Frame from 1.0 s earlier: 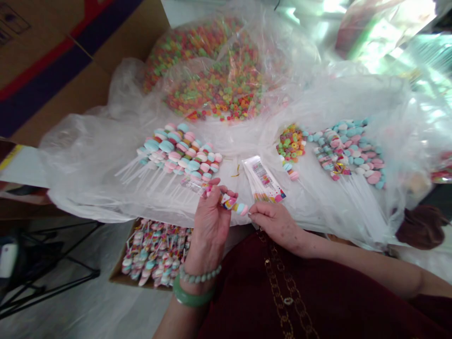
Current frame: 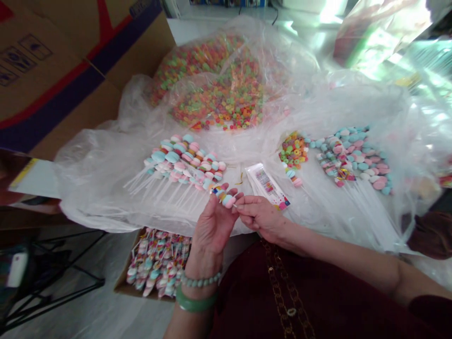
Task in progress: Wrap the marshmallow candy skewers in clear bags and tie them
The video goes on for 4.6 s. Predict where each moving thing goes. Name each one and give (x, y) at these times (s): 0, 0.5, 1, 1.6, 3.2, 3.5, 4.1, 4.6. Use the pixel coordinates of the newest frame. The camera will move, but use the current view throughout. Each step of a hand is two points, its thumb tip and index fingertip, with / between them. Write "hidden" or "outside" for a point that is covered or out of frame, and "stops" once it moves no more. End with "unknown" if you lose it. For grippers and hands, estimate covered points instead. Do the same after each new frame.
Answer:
marshmallow candy skewer: (220, 194) (217, 195) (219, 191) (214, 194) (246, 225) (247, 238) (228, 204) (224, 190)
clear printed candy bag: (202, 184) (198, 184) (201, 180) (198, 184) (237, 203) (237, 219) (213, 195) (211, 181)
left hand: (214, 189)/(223, 185) (219, 189)/(216, 185) (210, 184)/(220, 180) (204, 182)/(215, 181) (243, 210)/(247, 210) (244, 220)/(247, 218) (219, 189)/(224, 188) (227, 192)/(220, 191)
right hand: (234, 210)/(233, 213) (236, 208)/(236, 210) (238, 205)/(236, 207) (233, 208)/(232, 210) (244, 244)/(252, 232) (253, 255)/(259, 256) (245, 219)/(251, 232) (241, 205)/(241, 216)

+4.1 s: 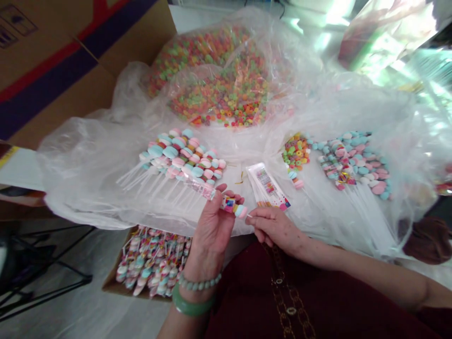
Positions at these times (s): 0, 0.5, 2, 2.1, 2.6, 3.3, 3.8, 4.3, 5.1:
marshmallow candy skewer: (229, 204) (225, 189) (222, 196) (223, 196) (218, 193) (219, 188) (222, 181) (221, 180) (221, 189)
clear printed candy bag: (213, 195) (212, 180) (215, 190) (216, 189) (211, 188) (212, 183) (217, 177) (218, 176) (216, 186)
left hand: (221, 189)/(225, 188) (229, 192)/(221, 190) (216, 183)/(221, 185) (218, 183)/(224, 184) (211, 182)/(218, 182) (208, 181)/(214, 180) (230, 192)/(217, 186) (233, 195)/(228, 192) (234, 205)/(235, 211)
right hand: (247, 220)/(252, 234) (242, 206)/(241, 217) (237, 213)/(238, 220) (236, 211)/(238, 220) (239, 208)/(240, 212) (237, 205)/(237, 207) (239, 201)/(240, 203) (237, 202)/(239, 207) (238, 202)/(238, 209)

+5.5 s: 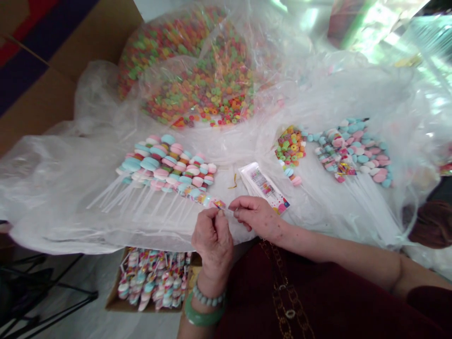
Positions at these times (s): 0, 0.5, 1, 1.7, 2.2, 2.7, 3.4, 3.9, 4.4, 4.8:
marshmallow candy skewer: (211, 202) (214, 210) (208, 223) (208, 221) (228, 208) (199, 208) (191, 212) (192, 214) (215, 201) (221, 203)
clear printed candy bag: (206, 199) (206, 206) (197, 221) (199, 219) (226, 202) (199, 202) (190, 207) (191, 208) (215, 197) (222, 195)
gold twist tie: hidden hidden hidden hidden hidden hidden (210, 188) (212, 185) (212, 220) (214, 215)
left hand: (222, 215)/(225, 215) (217, 218)/(223, 224) (229, 220)/(236, 209) (229, 216)/(237, 208) (236, 227)/(244, 238) (201, 220)/(207, 229) (196, 226)/(204, 232) (197, 228)/(204, 234) (217, 221)/(221, 234) (223, 213)/(226, 228)
right hand: (236, 214)/(229, 209) (237, 223)/(234, 220) (234, 231)/(234, 233) (227, 225)/(231, 234) (222, 220)/(223, 210) (221, 169)/(218, 172) (220, 189)/(216, 193) (218, 190)/(215, 193) (220, 218)/(209, 224) (228, 215)/(227, 209)

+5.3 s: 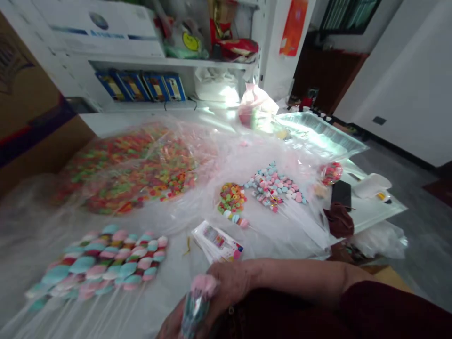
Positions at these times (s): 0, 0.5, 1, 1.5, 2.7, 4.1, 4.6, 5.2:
marshmallow candy skewer: (196, 306) (222, 316) (195, 237) (219, 270) hidden hidden hidden hidden
clear printed candy bag: (197, 302) (227, 316) (195, 234) (216, 273) hidden hidden hidden hidden
marshmallow candy skewer: (153, 268) (153, 268) (153, 268) (153, 268) (153, 268) (156, 269) (182, 272) (206, 256)
clear printed candy bag: (220, 240) (220, 240) (220, 240) (220, 240) (218, 243) outside (179, 328) (193, 300)
right hand: outside/(193, 326) (213, 320)/(213, 312) (200, 245)/(205, 251) (220, 269)/(224, 276) (230, 238)/(229, 237) (140, 316)/(146, 323) (191, 314)/(202, 319) (220, 292)/(229, 298)

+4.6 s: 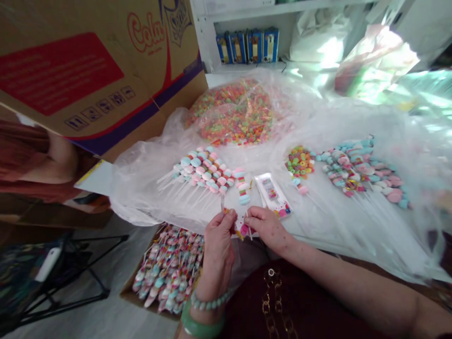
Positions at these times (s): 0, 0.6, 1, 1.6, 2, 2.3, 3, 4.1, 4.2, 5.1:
marshmallow candy skewer: (242, 193) (267, 193) (264, 197) (232, 222) (234, 219) (233, 221) (236, 218) (244, 217) stops
clear printed candy bag: (235, 222) (250, 212) (251, 211) (195, 215) (197, 214) (204, 213) (213, 209) (225, 206) stops
left hand: (238, 210)/(234, 217) (259, 208)/(258, 213) (262, 210)/(256, 213) (196, 211)/(200, 214) (199, 209)/(202, 208) (210, 207)/(209, 209) (220, 210)/(224, 210) (237, 208)/(236, 212) (236, 208)/(237, 212) (233, 205)/(235, 208)
right hand: (245, 219)/(251, 227) (269, 220)/(275, 228) (267, 222)/(276, 229) (266, 236)/(265, 245) (274, 235)/(264, 234) (271, 233)/(265, 238) (264, 234)/(264, 236) (264, 229)/(263, 235) (265, 229)/(264, 235) (264, 232)/(265, 233)

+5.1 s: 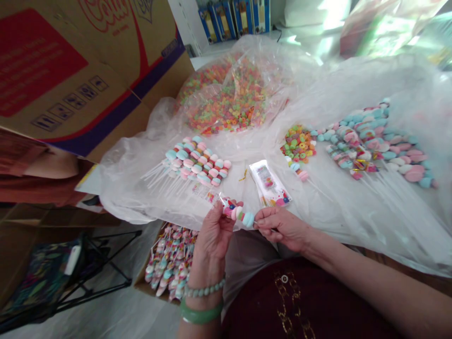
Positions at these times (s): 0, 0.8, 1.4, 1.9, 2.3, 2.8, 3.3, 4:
marshmallow candy skewer: (234, 213) (232, 214) (237, 207) (238, 205) (237, 204) (239, 202) (243, 195) (240, 198)
clear printed candy bag: (215, 199) (213, 200) (219, 195) (220, 193) (218, 190) (223, 195) (228, 183) (224, 185)
left hand: (222, 198)/(225, 201) (222, 199)/(224, 196) (230, 197)/(237, 199) (239, 200)/(243, 203) (209, 186)/(227, 179) (225, 190)/(235, 192) (237, 191)/(236, 185) (216, 188)/(237, 184)
right hand: (256, 226)/(258, 227) (253, 229)/(254, 230) (257, 219)/(259, 222) (256, 218)/(258, 221) (257, 219)/(258, 223) (256, 213)/(258, 217) (259, 213)/(262, 216) (256, 215)/(259, 221)

